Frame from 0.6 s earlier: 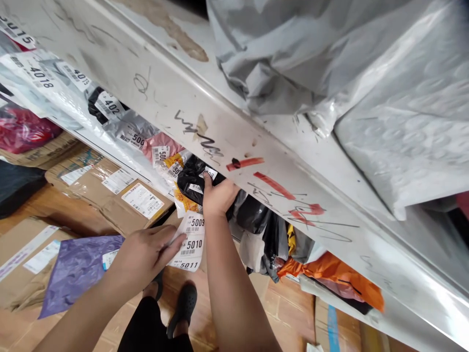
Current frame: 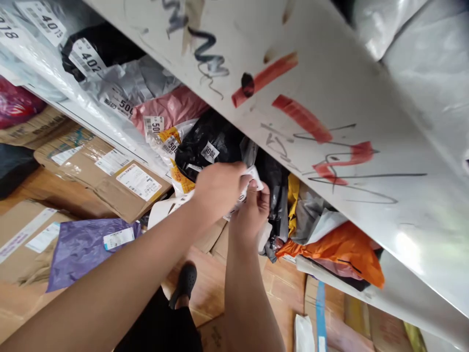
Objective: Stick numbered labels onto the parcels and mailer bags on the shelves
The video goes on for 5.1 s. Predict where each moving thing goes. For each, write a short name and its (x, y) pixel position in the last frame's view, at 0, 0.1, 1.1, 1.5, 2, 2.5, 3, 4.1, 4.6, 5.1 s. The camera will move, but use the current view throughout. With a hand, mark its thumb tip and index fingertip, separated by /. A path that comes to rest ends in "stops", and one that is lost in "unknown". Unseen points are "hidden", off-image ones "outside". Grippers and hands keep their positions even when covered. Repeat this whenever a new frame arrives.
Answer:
strip of numbered labels: (174, 207) (189, 204) (218, 210) (206, 233) (201, 235) (220, 236) (203, 230) (187, 216) (190, 211) (206, 236)
white label numbered 5009: (252, 177) (265, 184) (238, 166) (237, 166) (235, 165) (235, 165) (235, 165) (235, 165) hidden hidden
right hand: (252, 182)/(255, 179) (261, 181)/(263, 175) unknown

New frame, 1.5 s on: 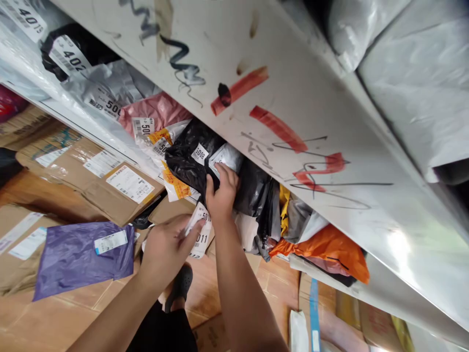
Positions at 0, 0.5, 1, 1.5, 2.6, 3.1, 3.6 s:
strip of numbered labels: (199, 235) (193, 238) (213, 237) (197, 232) (180, 218) (183, 213) (200, 238)
left hand: (200, 222)/(193, 237) (252, 226)/(253, 223) (228, 200)/(228, 205) (259, 216)/(260, 215) (233, 187)/(229, 191) (229, 193)/(225, 200) (208, 221)/(200, 226)
right hand: (216, 175)/(216, 167) (275, 237)/(271, 220) (237, 203)/(240, 187) unknown

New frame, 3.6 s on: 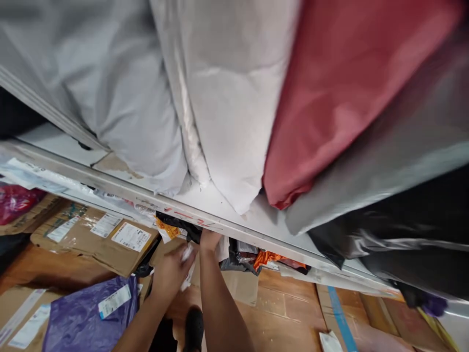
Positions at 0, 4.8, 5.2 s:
strip of numbered labels: (188, 266) (257, 265) (262, 275)
orange mailer bag: (275, 259) (280, 254) (285, 251)
left hand: (192, 251)/(188, 256) (229, 231)/(222, 223) (224, 236)/(220, 229)
right hand: (199, 214)/(202, 208) (284, 244)/(275, 240) (296, 239)/(283, 231)

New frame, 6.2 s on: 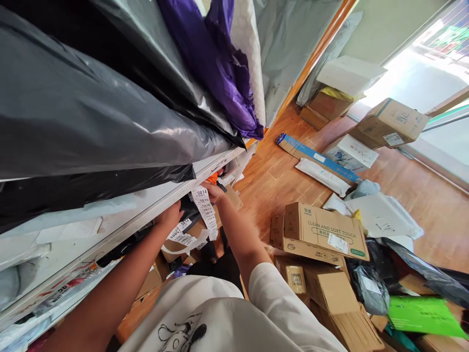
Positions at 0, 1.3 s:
strip of numbered labels: (206, 212) (179, 235)
right hand: (197, 177)/(196, 181) (182, 212)/(184, 217)

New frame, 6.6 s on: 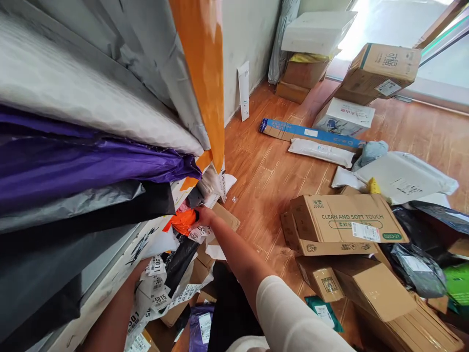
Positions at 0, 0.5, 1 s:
orange mailer bag: (183, 221) (174, 233) (177, 225)
right hand: (190, 232)/(190, 210) (172, 247)/(177, 228) (164, 269)/(168, 248)

